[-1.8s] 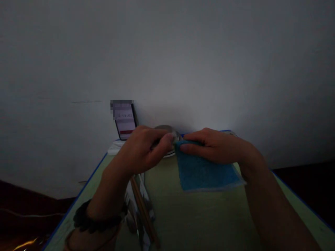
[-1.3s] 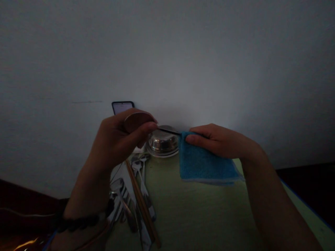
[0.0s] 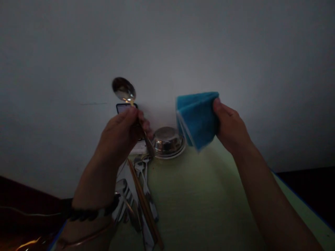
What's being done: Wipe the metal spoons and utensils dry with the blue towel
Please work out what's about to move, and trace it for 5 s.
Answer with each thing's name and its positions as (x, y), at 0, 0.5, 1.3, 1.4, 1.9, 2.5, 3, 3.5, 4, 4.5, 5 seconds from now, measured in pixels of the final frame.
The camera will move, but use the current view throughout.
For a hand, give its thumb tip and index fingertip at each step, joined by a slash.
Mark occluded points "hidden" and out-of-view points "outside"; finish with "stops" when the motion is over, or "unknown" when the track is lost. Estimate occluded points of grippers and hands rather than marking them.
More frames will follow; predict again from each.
blue towel: (197, 119) (212, 123) (197, 144) (197, 141) (195, 137) (185, 132) (202, 152) (204, 161) (205, 165) (210, 161) (209, 161)
metal spoon with round bowl: (138, 120) (167, 134) (169, 137) (168, 136) (169, 136) (170, 138) (171, 140) (176, 148) (180, 149) (175, 146) (174, 144)
left hand: (139, 110)/(144, 120) (170, 130)/(170, 142) (175, 138)/(171, 150) (174, 137)/(170, 148) (175, 135)/(175, 143) (178, 138)/(177, 151) (168, 141)/(164, 150) (176, 147)/(170, 158) (180, 151)/(176, 161) (168, 147)/(164, 155) (168, 145)/(164, 154)
right hand: (217, 102)/(203, 110) (216, 107)/(200, 107) (193, 126)/(183, 121) (196, 120)/(188, 122) (189, 118)/(180, 119) (191, 114)/(188, 124) (194, 141)/(192, 139) (191, 152)/(188, 151) (188, 156)/(185, 155) (195, 151)/(193, 149) (194, 146)/(195, 149)

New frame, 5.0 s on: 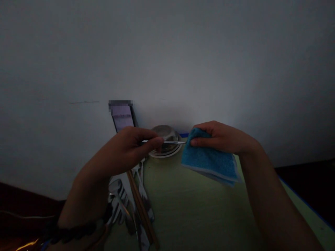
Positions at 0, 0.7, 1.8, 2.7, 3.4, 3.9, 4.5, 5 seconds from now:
left hand: (163, 143)/(160, 154) (167, 144)/(159, 153) (172, 146)/(163, 151) stops
right hand: (192, 144)/(193, 147) (190, 145)/(193, 146) (189, 147)/(190, 148) (188, 148)/(187, 148) (188, 149)/(186, 148) (188, 150)/(189, 150) stops

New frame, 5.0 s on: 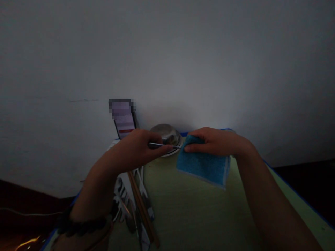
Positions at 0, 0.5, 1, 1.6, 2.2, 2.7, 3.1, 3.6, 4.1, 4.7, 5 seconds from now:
left hand: (173, 148)/(163, 153) (164, 148)/(158, 153) (168, 147)/(159, 155) (169, 154)/(165, 164) (172, 154)/(164, 164) (175, 154)/(165, 164) (179, 154)/(166, 162) stops
right hand: (187, 151)/(188, 151) (186, 149)/(185, 146) (186, 147)/(187, 146) (186, 152)/(183, 148) (185, 151)/(183, 147) (185, 151)/(181, 145) (184, 152)/(181, 147) stops

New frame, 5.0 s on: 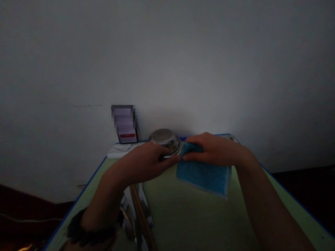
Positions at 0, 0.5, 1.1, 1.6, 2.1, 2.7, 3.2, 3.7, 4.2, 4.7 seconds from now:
left hand: (180, 159)/(167, 168) (181, 160)/(168, 167) (181, 160)/(168, 167) (180, 159)/(168, 168) (181, 160)/(169, 167) (168, 160)/(163, 166) (170, 157)/(165, 160) (171, 158)/(167, 163) stops
right hand: (185, 159)/(182, 154) (185, 159)/(182, 154) (185, 159)/(182, 155) (184, 160)/(181, 154) (184, 160)/(181, 155) (197, 161)/(182, 155) (190, 160)/(183, 153) (189, 161)/(184, 157) stops

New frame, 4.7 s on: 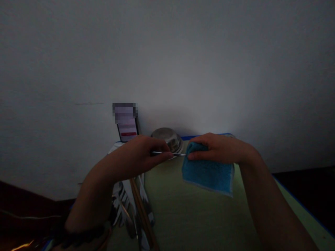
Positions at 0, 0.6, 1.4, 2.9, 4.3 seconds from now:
right hand: (189, 158)/(187, 156) (194, 163)/(181, 153) (193, 160)/(187, 156) (192, 157)/(185, 154) (198, 164)/(187, 157)

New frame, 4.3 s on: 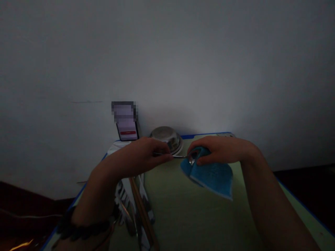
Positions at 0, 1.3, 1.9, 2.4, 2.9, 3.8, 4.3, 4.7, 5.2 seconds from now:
blue towel: (208, 174) (205, 171) (203, 171) (203, 167) (204, 169) (204, 169) (201, 180) (205, 171) (207, 160)
metal spoon with round bowl: (175, 156) (174, 156) (178, 157) (175, 152) (180, 156) (182, 156) (193, 169) (171, 152) (168, 148)
left hand: (174, 156)/(169, 162) (171, 156)/(167, 161) (177, 158)/(171, 163) (157, 153)/(150, 161) (171, 153)/(162, 163) (173, 153)/(164, 163) (182, 163)/(168, 175) (151, 153)/(143, 163) (159, 156)/(148, 164)
right hand: (198, 164)/(188, 157) (195, 157)/(188, 154) (192, 161)/(185, 154) (194, 156)/(188, 150) (188, 161)/(183, 153) (189, 165)/(184, 155) (183, 175)/(177, 165) (187, 163)/(182, 158) (193, 144)/(193, 145)

